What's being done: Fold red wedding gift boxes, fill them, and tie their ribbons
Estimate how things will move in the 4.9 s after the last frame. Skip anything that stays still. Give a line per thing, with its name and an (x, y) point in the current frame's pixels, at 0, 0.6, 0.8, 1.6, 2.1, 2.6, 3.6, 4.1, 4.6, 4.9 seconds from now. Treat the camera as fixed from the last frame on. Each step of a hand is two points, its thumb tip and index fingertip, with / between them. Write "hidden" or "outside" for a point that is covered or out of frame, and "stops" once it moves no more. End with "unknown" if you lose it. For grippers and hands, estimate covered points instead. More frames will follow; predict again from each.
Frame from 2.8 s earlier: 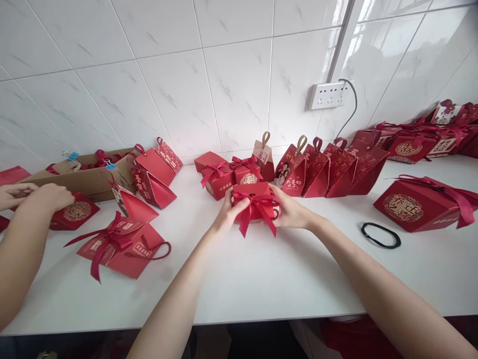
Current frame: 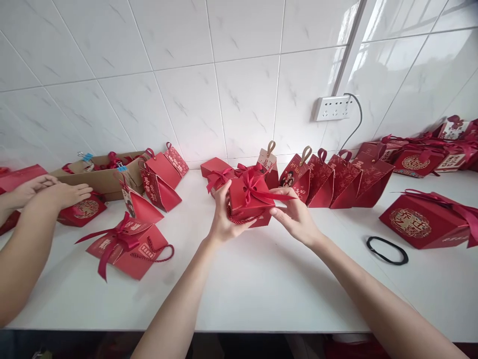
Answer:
red hexagonal gift box with cord handle: (249, 200) (176, 206) (219, 237) (253, 196) (250, 205) (258, 210) (268, 223) (268, 218) (270, 219) (273, 223)
crimson satin ribbon: (252, 189) hidden hidden hidden hidden (252, 177) (269, 200) (265, 198) (275, 196) (268, 200)
left hand: (256, 220)/(231, 179) (164, 199)/(208, 197) (207, 213)/(239, 230) (236, 191)/(242, 192) (232, 196)/(242, 198) (235, 198)/(251, 198) (257, 222)/(245, 194) (262, 229)/(251, 196) (262, 232)/(252, 198) (258, 222)/(257, 199)
right hand: (270, 209)/(270, 199) (253, 230)/(250, 216) (259, 269)/(265, 198) (253, 216)/(265, 181) (248, 224)/(268, 181) (267, 214)/(268, 184) (273, 207)/(266, 193) (276, 195)/(274, 193) (332, 171)/(328, 182) (275, 204)/(275, 206)

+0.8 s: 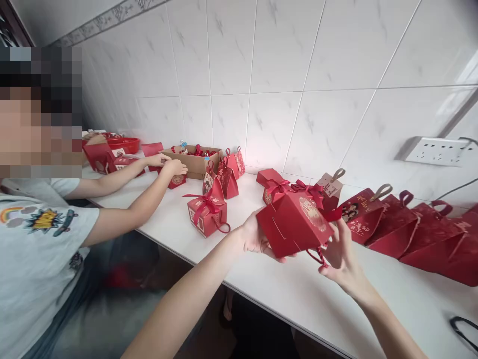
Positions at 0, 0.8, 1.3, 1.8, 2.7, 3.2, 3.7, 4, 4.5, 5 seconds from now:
red hexagonal gift box with cord handle: (294, 224) (318, 208) (310, 215) (320, 221) (328, 235) (328, 232) (328, 234) (334, 236) (333, 243) (336, 241)
crimson satin ribbon: hidden hidden hidden (322, 193) (333, 218) (329, 216) (336, 218) (334, 218) (333, 225) (341, 232)
left hand: (280, 206)/(300, 229) (300, 199)/(301, 203) (292, 202)/(297, 209) (299, 204)/(309, 210) (313, 231)/(305, 205) (313, 241)/(310, 208) (314, 243)/(310, 211) (316, 231)/(315, 213) (322, 228)/(324, 230) (330, 219)/(325, 224)
right hand: (320, 261)/(335, 212) (310, 226)/(328, 200) (301, 231)/(332, 202) (323, 230)/(333, 204) (333, 225)/(327, 212) (340, 215)/(336, 214) (418, 214)/(408, 224) (336, 223)/(336, 225) (330, 230)/(327, 232) (330, 227)/(329, 226)

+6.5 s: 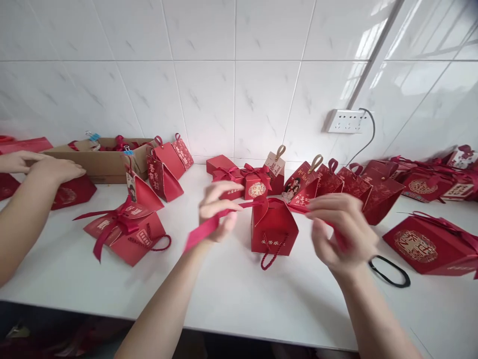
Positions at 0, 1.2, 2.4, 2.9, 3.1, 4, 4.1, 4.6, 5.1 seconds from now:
red hexagonal gift box with cord handle: (273, 227) (258, 203) (253, 208) (254, 204) (247, 190) (238, 144) (231, 141) (203, 164) (192, 165)
crimson satin ribbon: (259, 203) (302, 270) stops
red candy packet with white dots: hidden hidden hidden (251, 222) (245, 215) (239, 218) (238, 217) (242, 206) (236, 248)
left hand: (237, 208)/(244, 208) (259, 228)/(239, 190) (229, 208)/(259, 187) (241, 205)/(262, 198) (226, 189)/(254, 187) (218, 171)/(225, 113) (219, 162)/(207, 106) (208, 179)/(193, 167) (196, 180)/(185, 175)
right hand: (306, 201)/(304, 194) (292, 204)/(294, 203) (255, 221)/(260, 221) (260, 218)/(250, 213) (259, 217)/(250, 212) (253, 217)/(250, 209) (243, 229)/(243, 208) (251, 207)/(247, 216) (253, 213)/(253, 216)

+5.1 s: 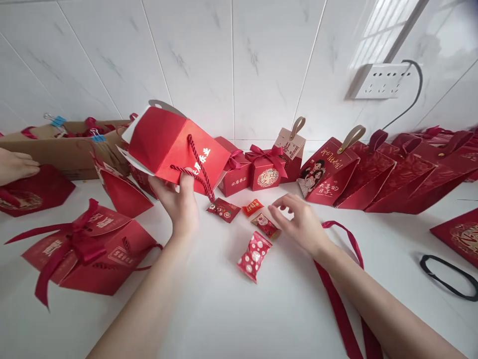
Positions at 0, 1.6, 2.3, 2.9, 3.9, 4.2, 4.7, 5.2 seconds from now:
red hexagonal gift box with cord handle: (176, 150) (176, 160) (170, 162) (179, 164) (184, 166) (186, 162) (256, 201) (290, 197)
dark red snack packet with gold lettering: (223, 209) (223, 209) (229, 215) (236, 239) (241, 255) (250, 252) hidden hidden
small orange-red candy: (252, 207) (243, 220) (236, 247) stops
small gold and dark red candy: (266, 225) (258, 225) (267, 235) (267, 235) (267, 235) (267, 235) hidden hidden
left hand: (186, 172)/(170, 165) (182, 176)/(165, 169) (178, 178)/(161, 171) (188, 181)/(172, 176) (191, 181)/(169, 173) (202, 182)/(172, 171) (254, 244)/(216, 176) (280, 233)/(247, 169)
right hand: (268, 212)/(268, 215) (250, 226)/(247, 210) (237, 198)/(258, 218) (234, 254)/(240, 269) (237, 285)/(249, 295) (247, 261)/(252, 270) (319, 282)/(325, 246) unknown

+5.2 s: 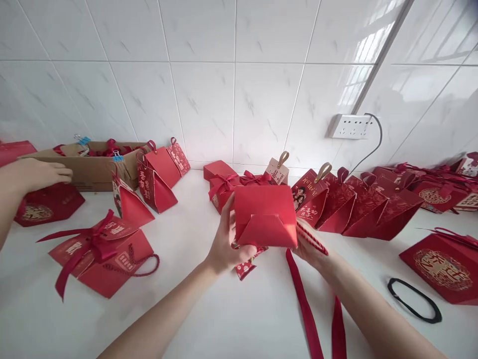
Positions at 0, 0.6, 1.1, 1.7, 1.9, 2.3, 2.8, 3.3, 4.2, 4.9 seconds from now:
red hexagonal gift box with cord handle: (265, 216) (266, 232) (264, 234) (262, 216) (270, 215) (263, 207) (255, 235) (267, 235) (301, 293) (273, 222)
left hand: (254, 243)/(236, 193) (252, 226)/(244, 200) (260, 247)/(250, 205) (253, 233)/(235, 196) (234, 237)/(241, 203) (230, 209)/(230, 218) (226, 209)/(231, 213) (258, 242)/(245, 213) (282, 303)/(278, 222) (266, 266)/(256, 219)

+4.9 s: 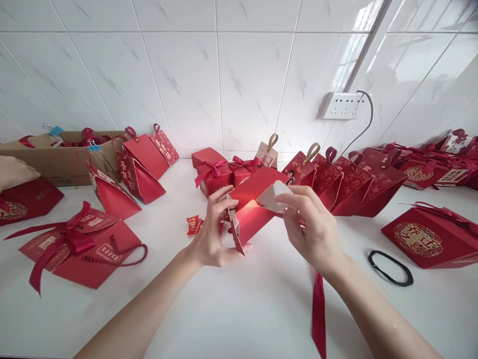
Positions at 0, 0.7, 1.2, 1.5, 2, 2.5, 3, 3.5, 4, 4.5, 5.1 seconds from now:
red hexagonal gift box with cord handle: (258, 204) (240, 194) (272, 237) (313, 289) (280, 238) (266, 219) (259, 226) (255, 229) (247, 228) (249, 225) (243, 218)
left hand: (253, 248)/(241, 203) (250, 236)/(213, 178) (248, 231)/(251, 206) (258, 297)/(274, 209) (259, 276)/(246, 197) (250, 248)/(244, 193) (246, 229)/(243, 199) (246, 231)/(240, 201) (235, 214)/(222, 211) (233, 226)/(240, 218) (227, 215)/(241, 197)
right hand: (291, 208)/(271, 202) (277, 229)/(261, 225) unknown

